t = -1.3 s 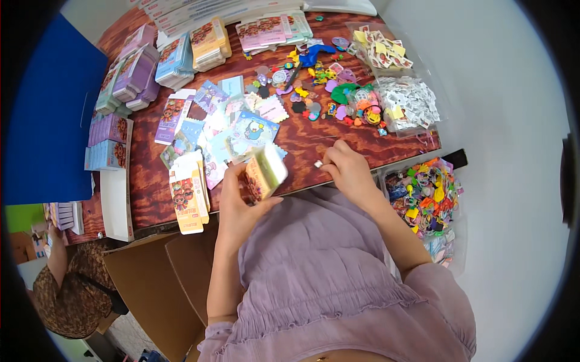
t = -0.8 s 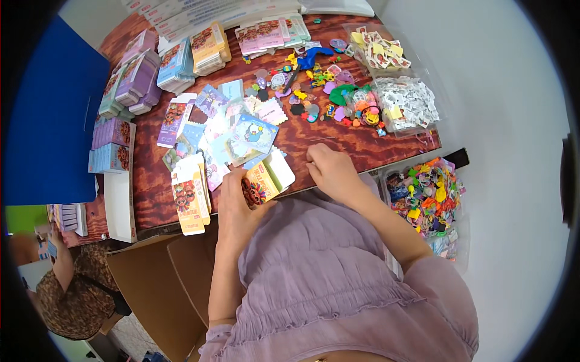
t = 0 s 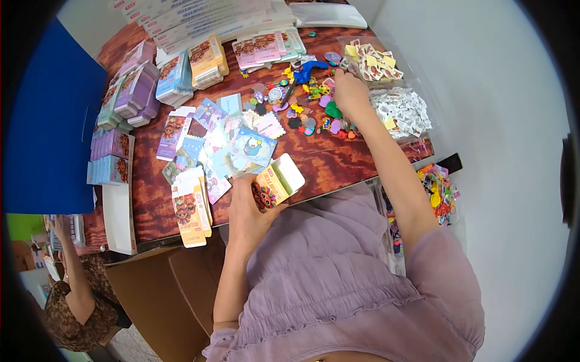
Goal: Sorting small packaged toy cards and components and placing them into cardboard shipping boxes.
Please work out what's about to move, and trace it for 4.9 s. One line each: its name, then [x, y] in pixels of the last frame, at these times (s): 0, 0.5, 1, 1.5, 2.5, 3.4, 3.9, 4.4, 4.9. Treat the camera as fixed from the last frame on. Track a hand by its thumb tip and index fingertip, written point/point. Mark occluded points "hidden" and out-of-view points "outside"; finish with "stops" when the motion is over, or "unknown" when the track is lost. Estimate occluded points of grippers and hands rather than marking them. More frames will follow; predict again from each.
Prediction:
open yellow printed carton: [275, 183] [270, 186] [284, 175] [290, 158] [306, 169] [308, 160] [309, 151] [301, 150] [301, 154]
translucent pink cord loop: hidden [333, 74] [324, 107] [322, 129] [322, 157] hidden hidden hidden hidden
left hand: [281, 205]/[257, 178] [279, 207]/[252, 181] [296, 204]/[269, 172] [285, 185]/[298, 148] [314, 194]/[291, 160] [320, 180]/[301, 150] [319, 178]/[298, 145] [312, 178]/[291, 144] [311, 182]/[291, 149]
right hand: [341, 86]/[340, 76] [342, 76]/[336, 66] [330, 99]/[323, 93] [328, 113]/[325, 111] [328, 150]/[325, 146] [335, 167]/[324, 130] [410, 129]/[416, 122] [413, 118]/[412, 116] [407, 120]/[406, 117]

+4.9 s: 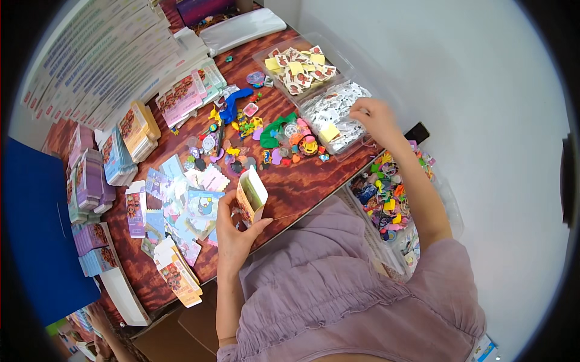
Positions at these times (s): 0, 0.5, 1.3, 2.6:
open yellow printed carton: [251, 196] [256, 194] [265, 190] [247, 205]
small white packets: hidden [368, 113] [314, 153] hidden
left hand: [270, 220]/[241, 194] [275, 220]/[247, 191] [272, 209]/[244, 185] [268, 217]/[225, 205]
right hand: [353, 116]/[352, 113] [355, 102]/[353, 102] [312, 139]/[313, 143] [251, 192]/[245, 183]

